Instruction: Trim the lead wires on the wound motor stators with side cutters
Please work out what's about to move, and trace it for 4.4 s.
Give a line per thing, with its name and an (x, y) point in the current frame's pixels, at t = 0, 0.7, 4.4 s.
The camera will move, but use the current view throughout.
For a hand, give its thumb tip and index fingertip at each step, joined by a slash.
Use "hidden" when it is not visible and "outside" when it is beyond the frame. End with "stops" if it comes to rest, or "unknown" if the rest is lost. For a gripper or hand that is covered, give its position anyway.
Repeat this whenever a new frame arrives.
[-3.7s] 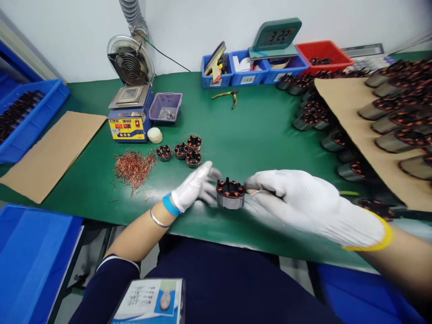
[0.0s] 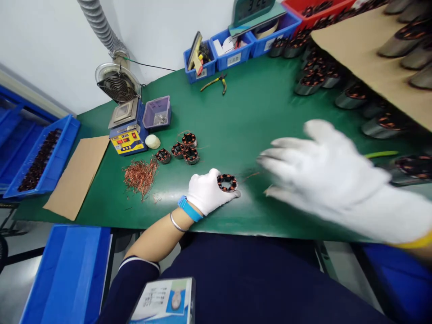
copper-wound motor stator: (227, 184) (229, 187) (211, 178)
large green-handled side cutters: (382, 154) (382, 154) (273, 195)
left hand: (237, 193)/(219, 179) (208, 211)/(201, 205) (218, 185)/(214, 181)
right hand: (258, 182)/(252, 163) (226, 194)/(219, 174) (267, 212)/(253, 203)

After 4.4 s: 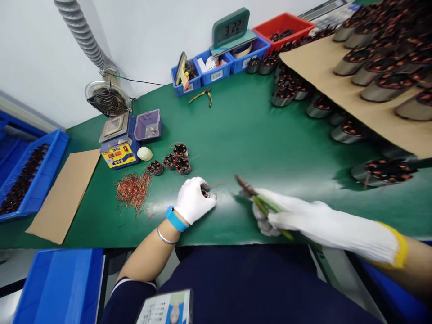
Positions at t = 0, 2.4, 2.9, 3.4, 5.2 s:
copper-wound motor stator: (205, 190) hidden hidden (196, 195) hidden
large green-handled side cutters: (262, 205) (261, 219) (240, 209) (238, 195) (292, 150)
left hand: (211, 195)/(207, 192) (209, 191)/(208, 193) (212, 190)/(209, 190) (175, 171)/(170, 162) (189, 181)/(182, 166)
right hand: (259, 221)/(246, 212) (269, 228)/(238, 218) (229, 216)/(225, 208) (234, 204)/(235, 191) unknown

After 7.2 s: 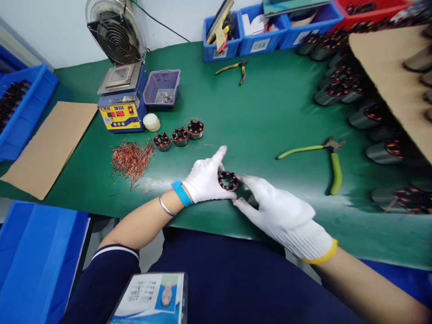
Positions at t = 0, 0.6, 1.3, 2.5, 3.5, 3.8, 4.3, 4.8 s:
copper-wound motor stator: (227, 181) (230, 185) (234, 189) (233, 190) (236, 197) (242, 192) (249, 200) (246, 204)
left hand: (230, 194)/(225, 143) (238, 201)/(238, 164) (240, 197)/(240, 188) (240, 196)/(238, 193) (239, 170)/(236, 196) (248, 210)/(255, 176) (255, 194)/(252, 204) (243, 196)/(224, 187)
right hand: (239, 198)/(239, 180) (238, 199)/(242, 188) (251, 188)/(247, 193) (243, 194)/(248, 203) (248, 204)/(252, 211) (255, 205)/(260, 210) (262, 204)/(267, 216) (259, 207)/(265, 216)

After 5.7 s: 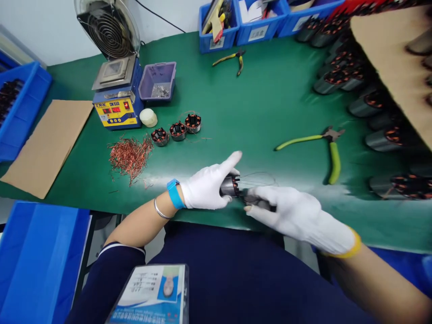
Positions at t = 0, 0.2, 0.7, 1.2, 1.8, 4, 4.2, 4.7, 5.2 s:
copper-wound motor stator: (230, 185) (228, 186) (215, 176) (216, 175) (214, 177) (222, 177) (221, 176) (222, 178) (233, 181)
left hand: (226, 198)/(241, 152) (214, 196)/(240, 155) (223, 198)/(215, 138) (224, 187)/(216, 139) (204, 172)/(208, 141) (224, 190)/(226, 170) (224, 191)/(226, 170) (226, 192)/(226, 171) (236, 178)/(234, 177)
right hand: (247, 205)/(250, 203) (251, 206)/(254, 191) (225, 180)/(229, 149) (237, 167)/(247, 142) (245, 174)/(246, 148) (257, 176)/(259, 167) (240, 191)/(234, 180) (240, 181)/(237, 177) (252, 175)/(247, 180)

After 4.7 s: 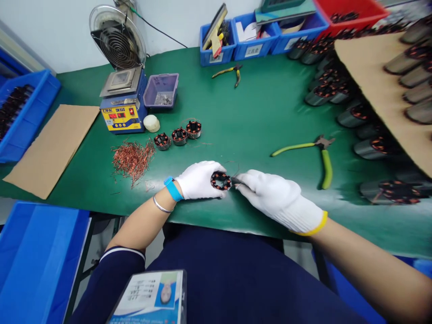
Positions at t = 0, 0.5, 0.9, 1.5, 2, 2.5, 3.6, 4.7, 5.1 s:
copper-wound motor stator: (221, 181) (231, 183) (239, 185) (239, 177) (234, 191) (233, 186) (225, 182) stops
left hand: (224, 195)/(224, 175) (233, 180)/(232, 180) (237, 221)/(236, 198) (236, 189)/(240, 168) (228, 163)/(225, 176) (239, 187)/(220, 180) (226, 192)/(225, 180) (225, 194)/(227, 150) (232, 195)/(226, 152)
right hand: (237, 184)/(234, 181) (248, 178)/(244, 183) (253, 184)/(257, 194) (258, 183)/(259, 190) (254, 188)/(261, 196) (253, 186)/(256, 191) (243, 169)/(248, 145) (239, 180)/(232, 170) (240, 177)/(236, 181)

